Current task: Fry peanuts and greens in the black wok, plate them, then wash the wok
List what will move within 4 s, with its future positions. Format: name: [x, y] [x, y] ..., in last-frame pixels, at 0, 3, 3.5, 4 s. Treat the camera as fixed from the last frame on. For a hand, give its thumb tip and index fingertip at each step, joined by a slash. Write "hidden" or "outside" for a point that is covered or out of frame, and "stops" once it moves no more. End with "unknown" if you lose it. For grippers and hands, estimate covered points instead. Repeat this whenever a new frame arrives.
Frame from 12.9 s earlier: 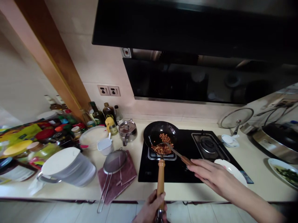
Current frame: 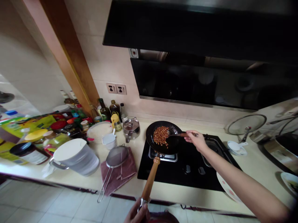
metal spatula with wooden handle: [181, 134] [188, 156] [192, 152] [188, 159]
right hand: [186, 130]/[187, 132] [202, 158]/[199, 158] [204, 164]/[203, 160] [208, 178]/[200, 167]

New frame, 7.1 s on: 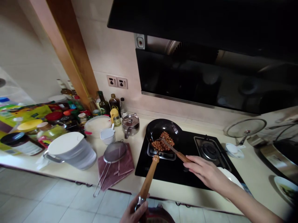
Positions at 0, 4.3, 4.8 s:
metal spatula with wooden handle: [177, 153] [188, 146] [189, 149]
right hand: [194, 170]/[184, 166] [198, 151]/[196, 150] [200, 159]/[197, 157]

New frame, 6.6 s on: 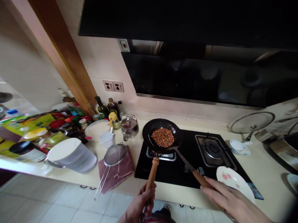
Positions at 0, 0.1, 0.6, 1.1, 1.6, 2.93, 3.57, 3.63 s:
metal spatula with wooden handle: [192, 169] [187, 168] [188, 130] [182, 132] [174, 133] [176, 165] [183, 135] [179, 135]
left hand: [155, 188]/[155, 186] [155, 189]/[155, 187] [153, 185]/[155, 186] [152, 190]/[156, 189] [152, 190]/[155, 189] [152, 190]/[156, 190] [149, 200]/[153, 195] [149, 200]/[153, 196]
right hand: [220, 198]/[202, 188] [211, 189]/[194, 183] [193, 132]/[192, 131] [189, 130]/[188, 131] [182, 128]/[181, 129] [194, 185]/[188, 184] [189, 130]/[188, 131] [186, 132]/[184, 133]

